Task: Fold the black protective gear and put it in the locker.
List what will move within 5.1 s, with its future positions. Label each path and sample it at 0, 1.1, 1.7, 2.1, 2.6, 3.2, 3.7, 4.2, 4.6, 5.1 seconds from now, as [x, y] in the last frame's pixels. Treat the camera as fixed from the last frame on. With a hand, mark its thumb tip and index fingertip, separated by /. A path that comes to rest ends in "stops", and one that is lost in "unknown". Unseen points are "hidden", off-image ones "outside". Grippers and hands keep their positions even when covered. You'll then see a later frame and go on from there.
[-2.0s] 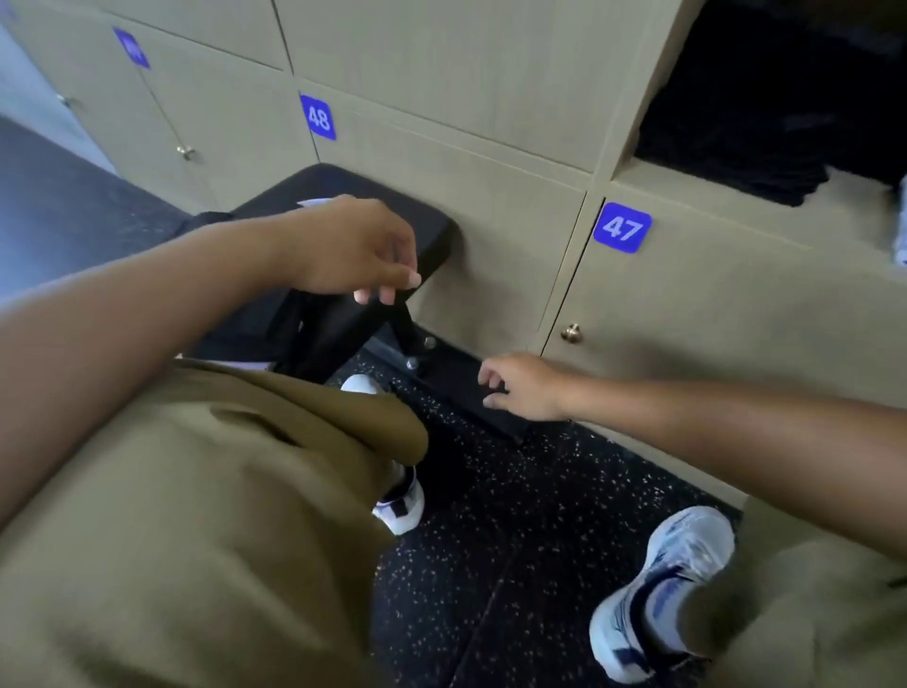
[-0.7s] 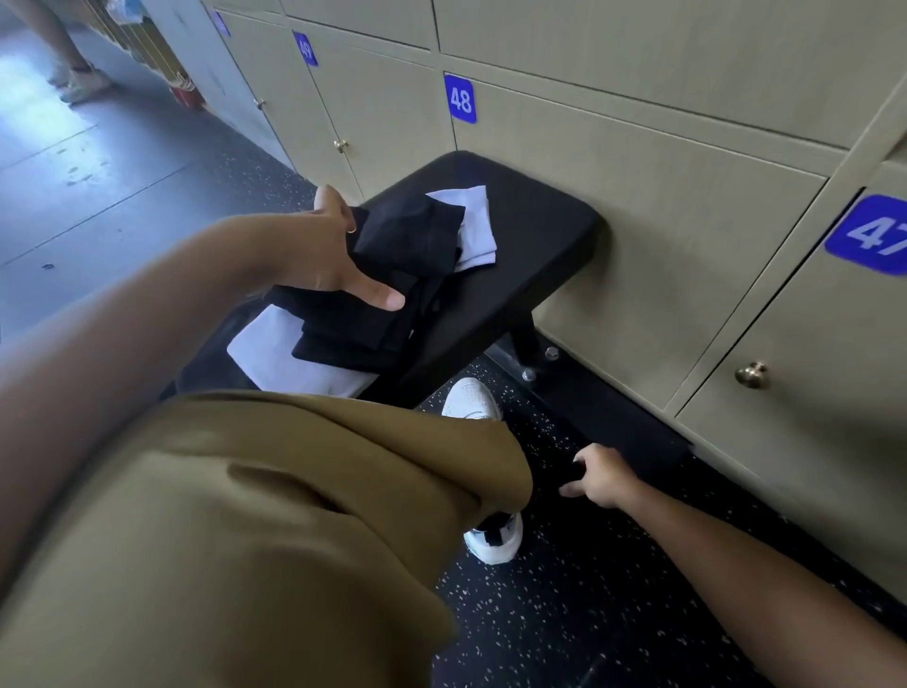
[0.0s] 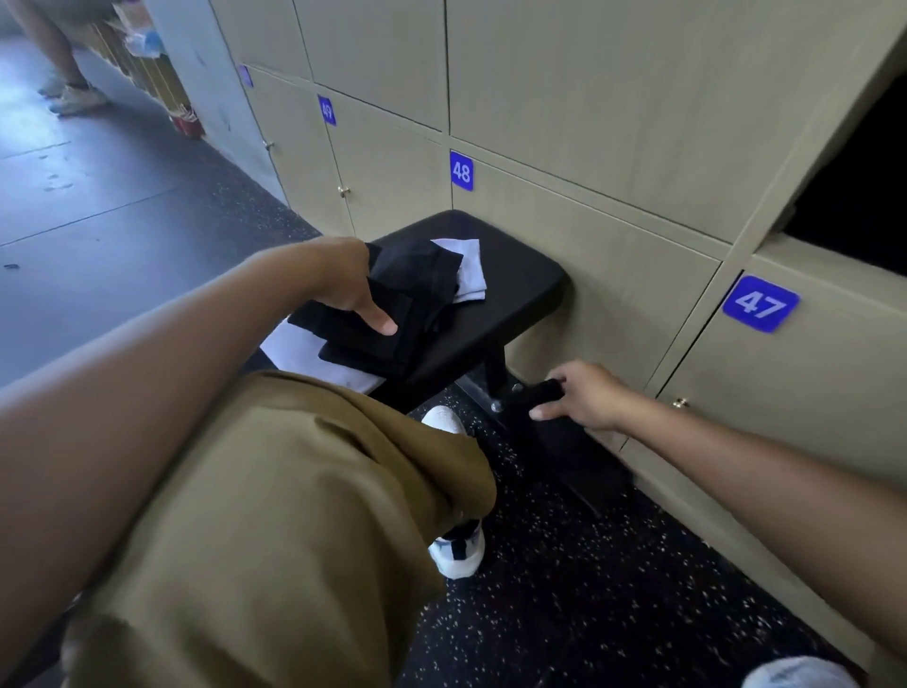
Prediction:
black folded wrist wrap: [539, 411] [643, 318] [716, 239] [821, 172] outside outside outside outside outside outside
black folded wrist wrap: [363, 321] [409, 308] [567, 212] [747, 145] outside outside outside outside outside outside
black folded wrist wrap: [364, 349] [388, 340] [507, 266] [690, 215] [838, 209] [845, 194] [866, 193] [866, 190] [866, 182] outside
left hand: [400, 333]/[366, 302] [398, 317]/[409, 292] [535, 194]/[517, 214] [706, 138]/[700, 172] [903, 152]/[810, 181] [879, 140]/[827, 153] [891, 143]/[843, 147] [898, 141]/[856, 143] [900, 133]/[854, 134] outside/[896, 133]
right hand: [529, 418]/[542, 408] [638, 290]/[643, 274] [734, 196]/[720, 185] [856, 145]/[827, 150] outside outside outside outside outside outside

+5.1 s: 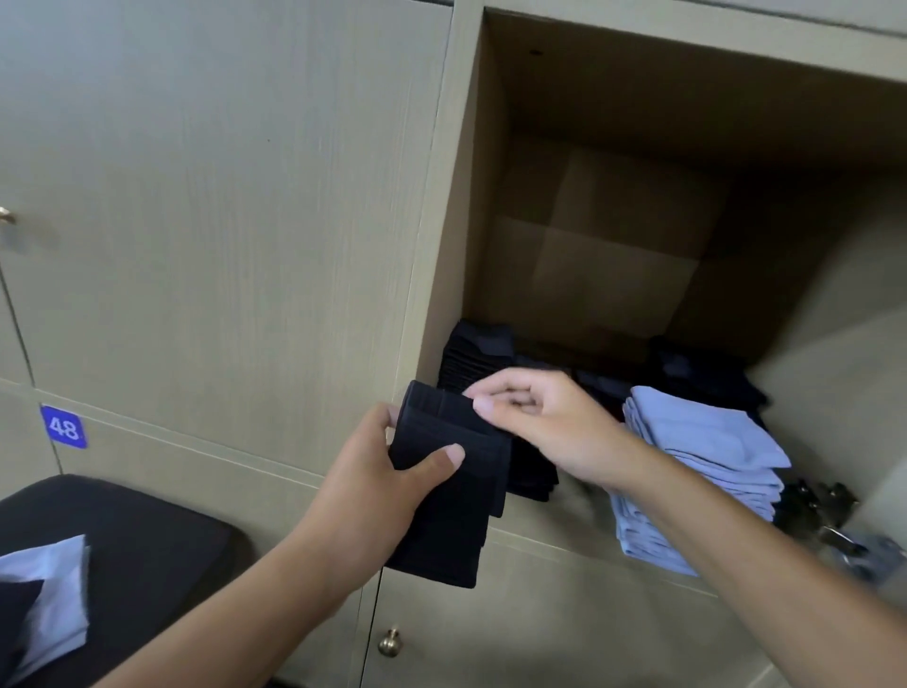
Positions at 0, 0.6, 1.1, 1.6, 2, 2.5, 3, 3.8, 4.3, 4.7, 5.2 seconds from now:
black folded wrist wrap: [463, 448] [491, 427] [510, 395] [632, 340] [599, 339] [545, 360] [537, 363] [554, 366] stops
black folded wrist wrap: [442, 506] [438, 503] [427, 501] [457, 517] [462, 522] [460, 524] [460, 518] [447, 493] [491, 440] [508, 446] [479, 431]
left hand: [459, 444]/[435, 434] [427, 451]/[443, 477] [420, 440]/[428, 469] [449, 449]/[461, 463] [457, 451]/[466, 469] [454, 451]/[464, 467] [457, 447]/[465, 463] [440, 436]/[444, 447] [404, 397]/[450, 466] [496, 475]/[526, 479] [467, 435]/[462, 438]
right hand: [476, 403]/[464, 402] [519, 430]/[510, 409] [544, 380]/[543, 383] [667, 327]/[686, 310] [636, 350]/[610, 325] [561, 366]/[559, 350] [549, 369]/[555, 369] [479, 469]/[480, 466] [520, 442]/[526, 439] [523, 424]/[500, 435] [550, 391]/[526, 389]

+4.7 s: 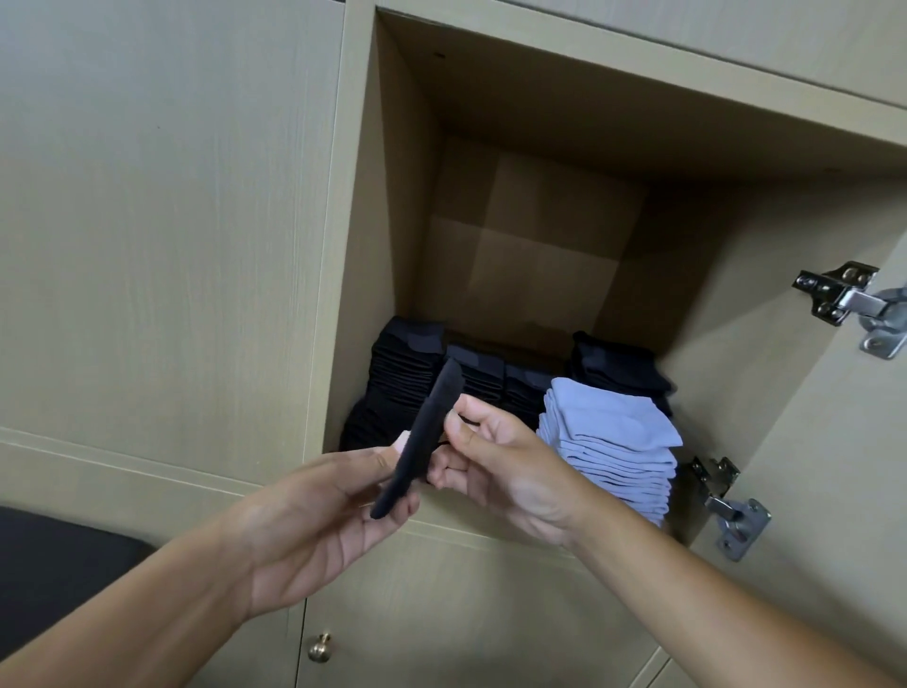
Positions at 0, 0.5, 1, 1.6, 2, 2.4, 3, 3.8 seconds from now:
black folded wrist wrap: [419, 438] [393, 425] [425, 398] [542, 326] [539, 359] [530, 367] stops
left hand: [405, 466]/[437, 469] [381, 429]/[380, 433] [399, 420]/[379, 432] [431, 465]/[420, 462] [427, 481]/[416, 472] [436, 492]/[425, 480] [421, 497]/[411, 484] [397, 499]/[388, 489]
right hand: [436, 417]/[419, 429] [461, 384]/[443, 383] [458, 392]/[448, 379] [567, 321]/[554, 315] [563, 356]/[550, 349] [560, 363]/[549, 365] [561, 364]/[548, 361] [541, 367]/[542, 367]

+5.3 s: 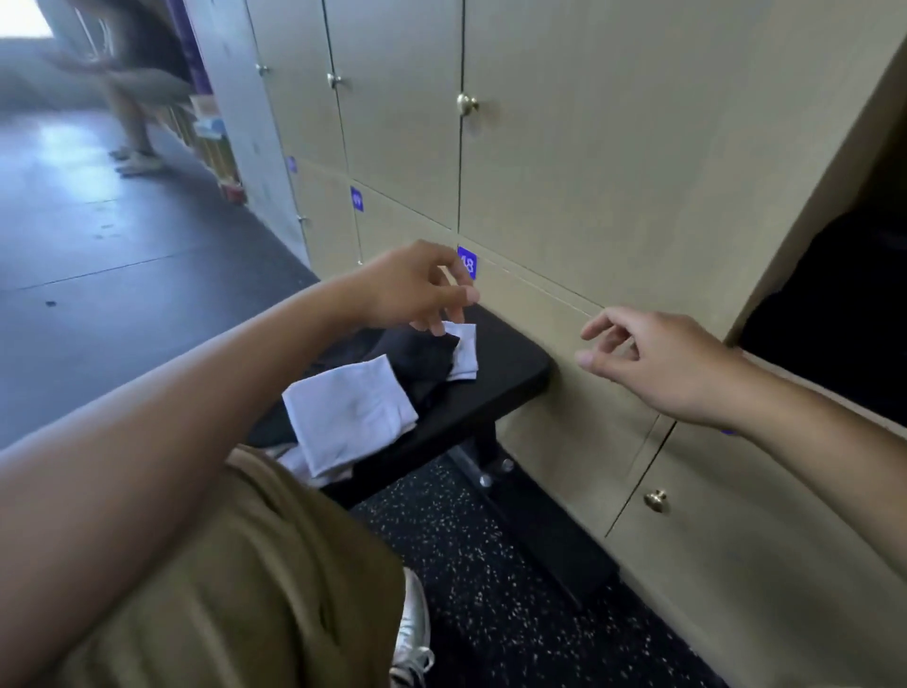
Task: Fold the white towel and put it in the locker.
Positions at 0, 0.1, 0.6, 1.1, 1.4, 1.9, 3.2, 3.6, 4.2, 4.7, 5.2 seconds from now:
white towel: [349, 411] [349, 411] [349, 411] [345, 416] [362, 394] [448, 372] outside outside outside outside outside
left hand: [479, 291]/[466, 296] [462, 292]/[449, 297] [404, 345]/[395, 332] [385, 385]/[358, 374] [406, 358]/[391, 347] [466, 313]/[455, 314] [893, 359]/outside outside outside outside outside
right hand: [575, 352]/[582, 342] [552, 349]/[559, 340] [451, 360]/[463, 357] [440, 365]/[451, 362] [428, 351]/[442, 359] [491, 359]/[495, 354] outside outside outside outside outside

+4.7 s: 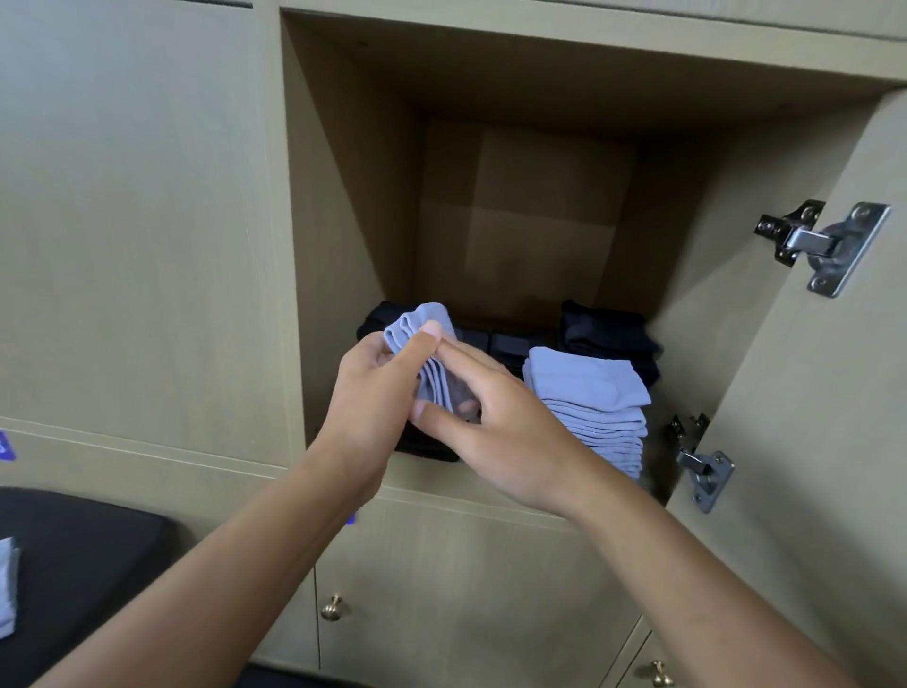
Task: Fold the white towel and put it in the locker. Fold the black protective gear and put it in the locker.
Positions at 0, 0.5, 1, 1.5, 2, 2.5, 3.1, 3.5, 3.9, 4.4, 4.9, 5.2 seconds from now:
white towel: [429, 357] [506, 319] [586, 298] [592, 357] [566, 364] [568, 374] stops
black knee sleeve: outside outside outside outside outside outside outside outside outside [117, 489] [231, 468] [288, 441]
left hand: [434, 328]/[444, 344] [494, 288]/[502, 310] [550, 251]/[571, 271] [558, 351]/[544, 329] [508, 345]/[496, 351] [287, 446]/[275, 427] outside outside outside outside [41, 434]/[99, 460] [93, 478]/[102, 485]
right hand: [403, 398]/[401, 332] [478, 366]/[480, 293] [616, 304]/[632, 273] [621, 362]/[620, 346] [576, 354]/[573, 339] [323, 448]/[318, 437] [84, 537]/[107, 526] [70, 547]/[105, 534] [73, 563]/[107, 543] outside/[21, 578] [93, 457]/[132, 514] [153, 402]/[213, 441]

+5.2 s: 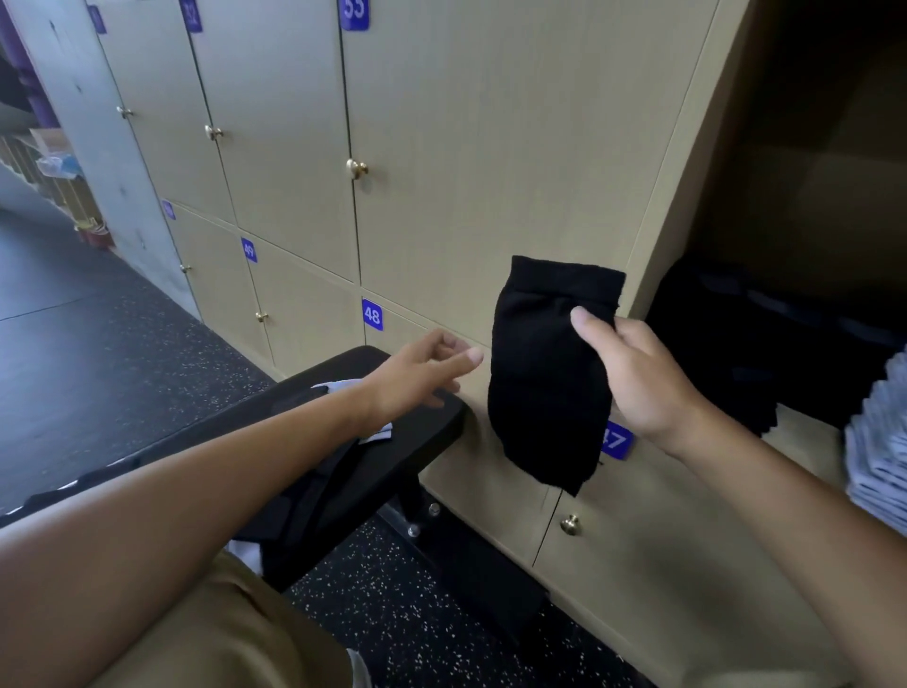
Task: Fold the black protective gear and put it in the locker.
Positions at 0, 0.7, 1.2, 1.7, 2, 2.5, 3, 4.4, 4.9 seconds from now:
black knee sleeve: [553, 372] [639, 374] [638, 378] [653, 377] [646, 377] [667, 368] [760, 357] outside outside
left hand: [485, 349]/[473, 358] [544, 434]/[551, 432] [534, 377]/[528, 388] [590, 339]/[580, 350] [598, 340]/[591, 347] [609, 307]/[624, 344] [666, 295]/[716, 331] outside outside
right hand: [567, 300]/[564, 346] [685, 312]/[656, 303] [706, 344]/[699, 353] [665, 361]/[640, 355] [653, 370]/[627, 346] [649, 373]/[633, 327] [741, 360]/[722, 338] outside outside

